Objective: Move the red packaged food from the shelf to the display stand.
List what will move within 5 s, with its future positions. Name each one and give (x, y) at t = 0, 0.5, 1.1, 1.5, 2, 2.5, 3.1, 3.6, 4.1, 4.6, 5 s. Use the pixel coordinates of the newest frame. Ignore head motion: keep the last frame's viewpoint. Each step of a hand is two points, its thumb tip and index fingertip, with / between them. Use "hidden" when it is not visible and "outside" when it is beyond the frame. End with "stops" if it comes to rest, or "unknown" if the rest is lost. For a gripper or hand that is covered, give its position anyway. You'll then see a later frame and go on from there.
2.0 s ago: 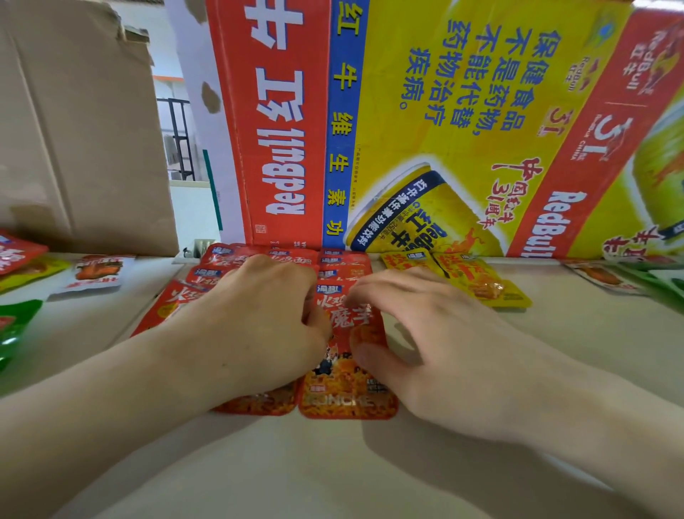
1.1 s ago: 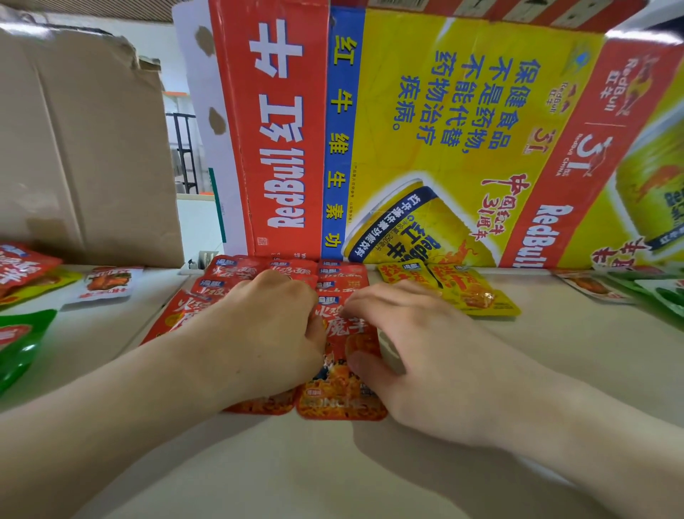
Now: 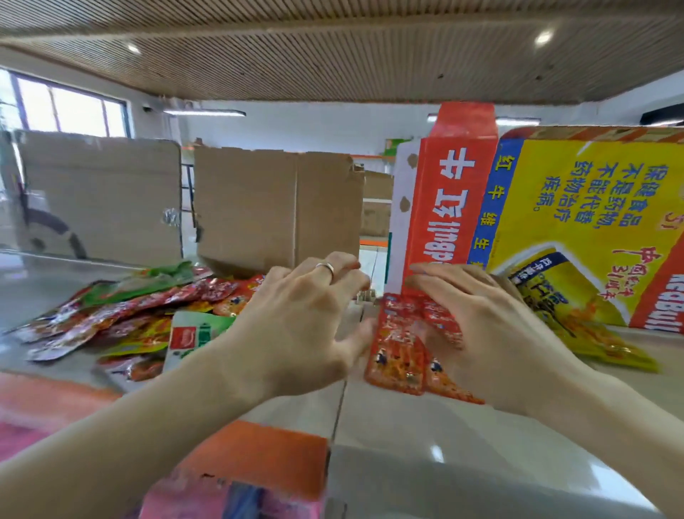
red konjac snack packet: (91, 326) (58, 316) (29, 307) outside (158, 293) (360, 333) (395, 370) stops
left hand: (381, 319)/(375, 281) (161, 312)/(171, 279) (100, 331)/(86, 296) (76, 279)/(90, 282) (237, 289)/(252, 307) (379, 319)/(362, 311) (376, 322)/(364, 351) (391, 332)/(373, 345) (393, 334)/(374, 349) (387, 327)/(372, 345) (382, 331)/(370, 356)
right hand: (420, 327)/(409, 286) (208, 316)/(207, 275) (147, 311)/(156, 283) (110, 301)/(116, 301) (226, 306)/(230, 345) (395, 343)/(406, 386) (422, 374)/(454, 404) (402, 371)/(436, 396) (400, 369)/(434, 394) (401, 367)/(434, 392) (404, 369)/(440, 394)

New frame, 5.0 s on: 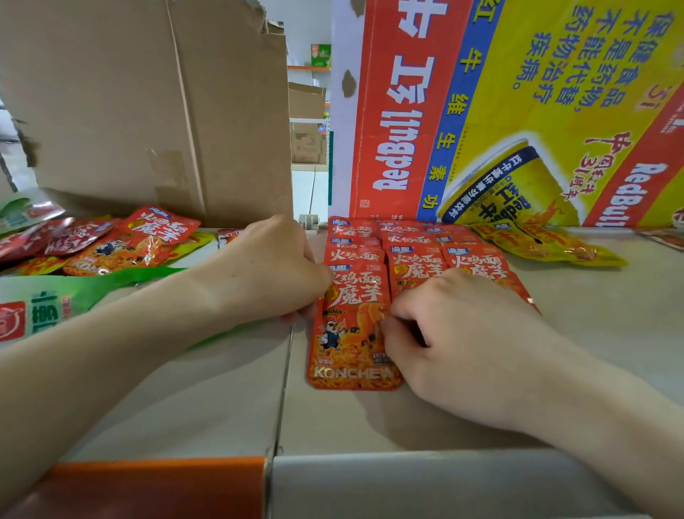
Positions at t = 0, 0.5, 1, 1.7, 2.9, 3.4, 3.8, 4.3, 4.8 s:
red konjac snack packet: (355, 322) (356, 322) (358, 324) (359, 326) (79, 319) stops
left hand: (334, 264)/(321, 298) (342, 261)/(322, 291) (351, 262)/(334, 287) (348, 272)/(327, 298) outside outside outside outside outside
right hand: (371, 313)/(421, 338) (373, 310)/(420, 339) (375, 312)/(418, 339) (372, 312)/(418, 340) (1, 289)/(60, 257) outside outside outside outside

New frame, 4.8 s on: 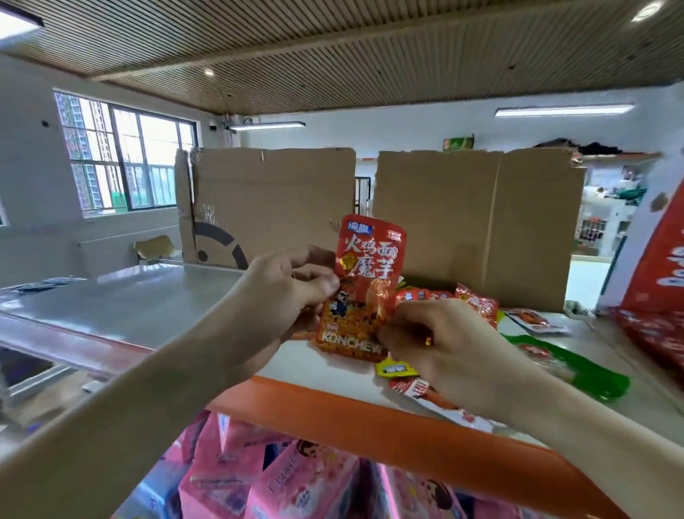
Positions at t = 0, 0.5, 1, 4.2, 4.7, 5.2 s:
red konjac snack packet: (361, 287) (616, 321) outside hidden hidden outside
left hand: (335, 282)/(348, 276) (552, 291)/(562, 318) outside unknown
right hand: (378, 326)/(392, 359) (617, 359)/(654, 406) outside unknown

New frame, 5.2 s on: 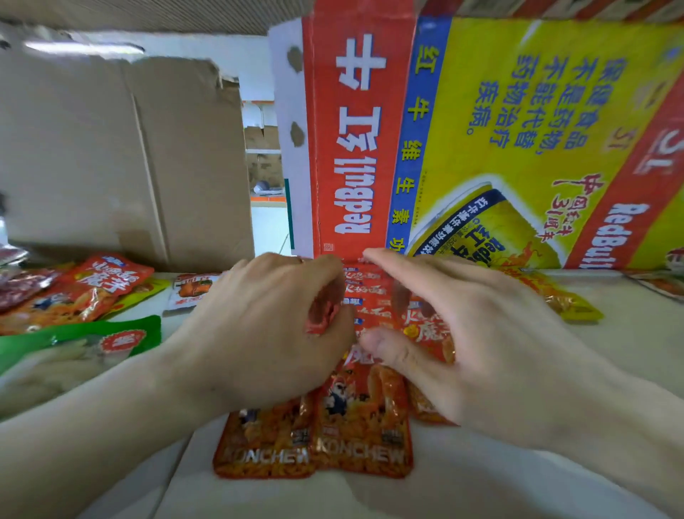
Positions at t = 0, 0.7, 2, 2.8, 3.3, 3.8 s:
red konjac snack packet: hidden hidden outside outside (161, 342) (432, 370)
left hand: (358, 305)/(332, 304) (71, 366)/(110, 289) outside outside (121, 292)/(70, 367) (388, 305)/(395, 359)
right hand: (357, 351)/(366, 249) (131, 357)/(167, 266) outside outside (215, 382)/(248, 430) (467, 403)/(488, 448)

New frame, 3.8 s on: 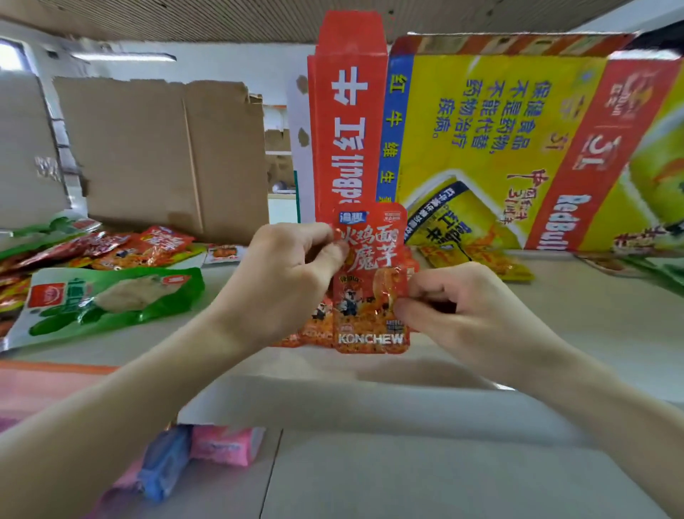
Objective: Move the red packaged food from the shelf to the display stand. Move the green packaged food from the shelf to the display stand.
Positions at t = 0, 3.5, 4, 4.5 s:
red konjac snack packet: (371, 278) hidden (406, 320) (406, 320)

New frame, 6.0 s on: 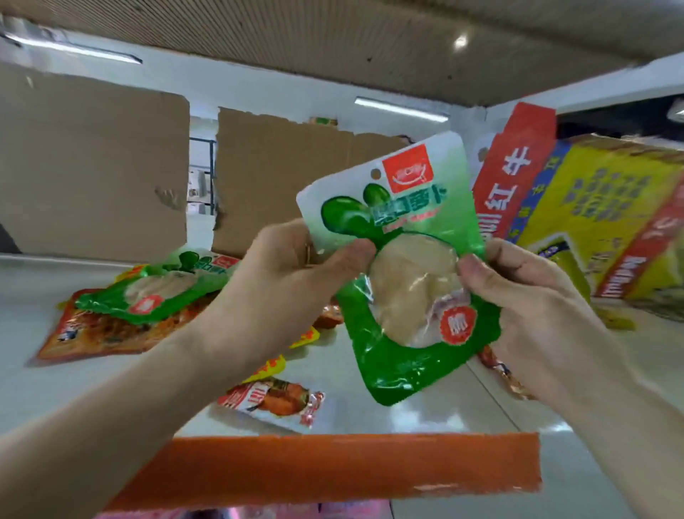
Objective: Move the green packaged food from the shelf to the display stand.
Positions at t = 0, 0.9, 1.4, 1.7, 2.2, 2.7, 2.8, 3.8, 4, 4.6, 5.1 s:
green and white pickled radish pouch: (404, 268) outside outside outside outside outside outside outside outside outside outside
left hand: (368, 244)/(381, 242) outside outside outside outside outside outside outside outside outside outside
right hand: (464, 271)/(447, 273) outside outside outside outside outside outside outside outside outside outside

